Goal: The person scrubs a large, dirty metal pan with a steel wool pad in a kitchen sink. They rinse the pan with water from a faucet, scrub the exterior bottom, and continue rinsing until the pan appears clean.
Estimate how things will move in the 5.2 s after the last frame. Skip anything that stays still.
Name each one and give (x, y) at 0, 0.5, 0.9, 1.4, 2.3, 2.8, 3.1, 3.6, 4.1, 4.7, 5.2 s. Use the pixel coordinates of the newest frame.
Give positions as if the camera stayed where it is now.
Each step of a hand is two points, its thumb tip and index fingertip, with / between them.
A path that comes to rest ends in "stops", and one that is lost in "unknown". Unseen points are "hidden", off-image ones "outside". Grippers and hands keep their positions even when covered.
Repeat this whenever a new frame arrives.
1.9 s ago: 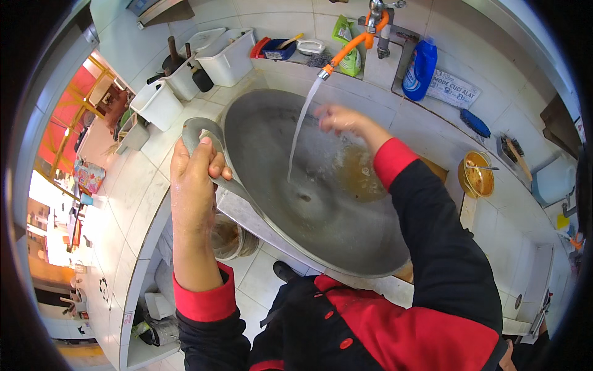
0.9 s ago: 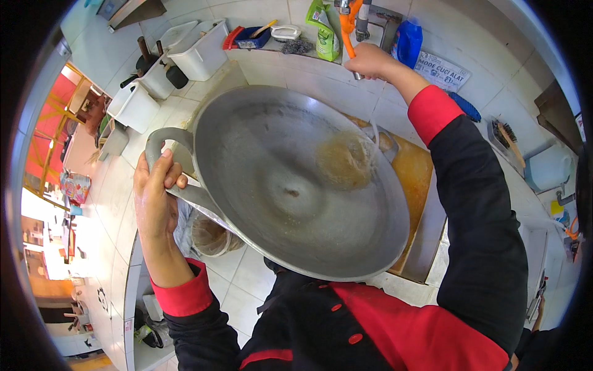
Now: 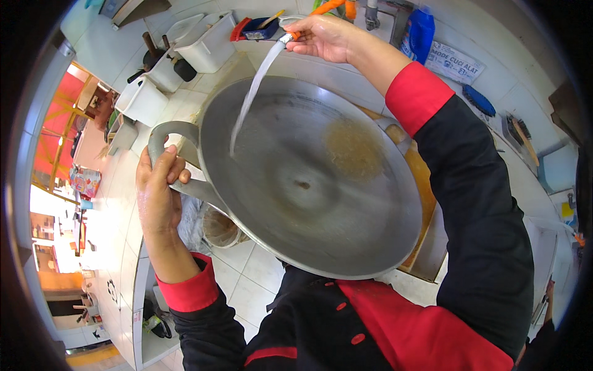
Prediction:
large metal wok: (306, 179) (318, 178) (318, 179) (316, 179) (324, 161) (304, 163) (307, 172) (230, 216) (211, 183) (204, 121) (190, 118)
orange flexible faucet hose: (324, 8) (339, 17) (348, 26) (350, 34) (368, 13) stops
left hand: (172, 146)/(172, 138) (166, 148)/(166, 139) (164, 148)/(165, 135) (152, 143)/(163, 151) (167, 110)/(190, 106) (118, 182)/(141, 176) (123, 177)/(141, 167) (119, 182)/(128, 182) (131, 132)/(137, 132) (122, 133)/(128, 126) (136, 119)/(139, 128)
right hand: (287, 27)/(286, 33) (313, 38)/(317, 51) (343, 54)/(351, 57) (360, 75)/(369, 60) (433, 183)/(431, 184) (438, 168)/(438, 170) (436, 170)/(436, 172) (414, 245)/(408, 236) (360, 125)/(381, 157) (167, 50)/(213, 56) (153, 61)/(189, 65)

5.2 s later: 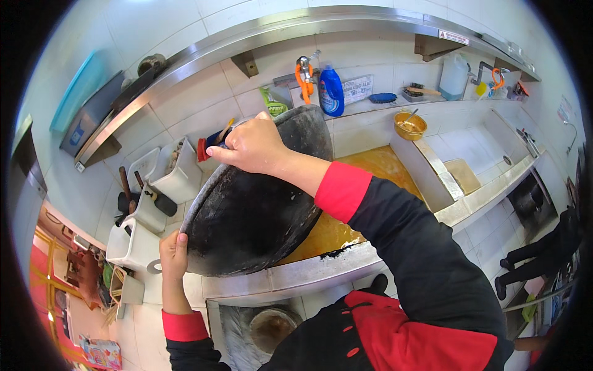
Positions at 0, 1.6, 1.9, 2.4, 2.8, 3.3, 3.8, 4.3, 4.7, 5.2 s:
large metal wok: (255, 199) (305, 185) (290, 199) (240, 187) (205, 194) (183, 193) (190, 191) (158, 204) (145, 206) (141, 219)
left hand: (183, 233)/(181, 248) (252, 184)/(235, 197) (240, 190)/(222, 205) (154, 185)/(152, 208) (106, 217)/(122, 223) (77, 241)/(91, 247) (73, 246)/(87, 245) (64, 281)/(72, 268) (63, 286)/(72, 276) (60, 291)/(67, 281)
right hand: (214, 152)/(244, 152) (336, 145)/(341, 138) (322, 140)/(334, 136) (238, 102)/(255, 97) (165, 96)/(187, 89) (296, 142)/(293, 132) (315, 166)/(296, 166) (272, 148)/(255, 145) (264, 158)/(256, 152) (230, 299)/(224, 312)

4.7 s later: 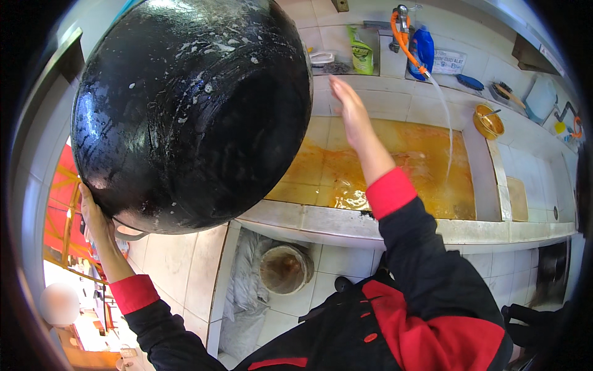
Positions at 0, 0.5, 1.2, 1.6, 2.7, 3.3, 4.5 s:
large metal wok: (193, 111) (185, 124) (185, 131) (186, 126) (241, 152) (271, 162) (293, 191)
left hand: (82, 184)/(95, 174) (77, 189)/(89, 179) (72, 200)/(83, 193) (68, 206)/(77, 198) (96, 255)/(110, 237) (136, 229)/(155, 219) (191, 215)/(204, 220)
right hand: (337, 89)/(329, 82) (254, 224)/(243, 235) (244, 201)/(225, 193) (258, 208)/(233, 201) (345, 234)/(316, 229) (370, 231)/(344, 228) (394, 234)/(377, 228)

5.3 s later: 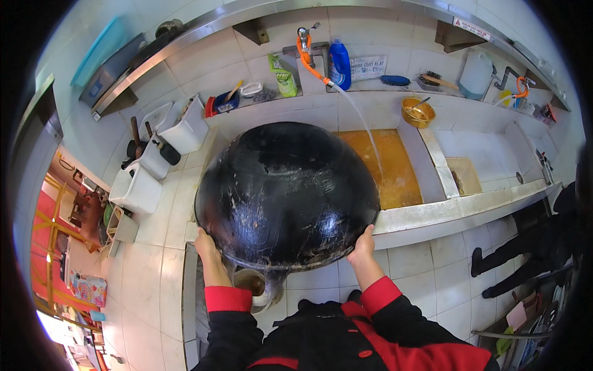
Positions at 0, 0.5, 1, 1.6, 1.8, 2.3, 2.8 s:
orange flexible faucet hose: (309, 67) (309, 67) (309, 67) (309, 70) (303, 71) (296, 70) (291, 68)
left hand: (196, 227)/(207, 231) (216, 239)/(226, 243) (223, 241)/(236, 251) (216, 292)/(224, 296) (226, 313)/(233, 317) (241, 305)/(252, 305) (262, 294)/(263, 289)
right hand: (370, 225)/(355, 226) (365, 226)/(357, 238) (368, 229)/(371, 239) (330, 90)/(334, 85) (314, 95)/(320, 91) (293, 96)/(302, 92) (281, 95)/(289, 93)

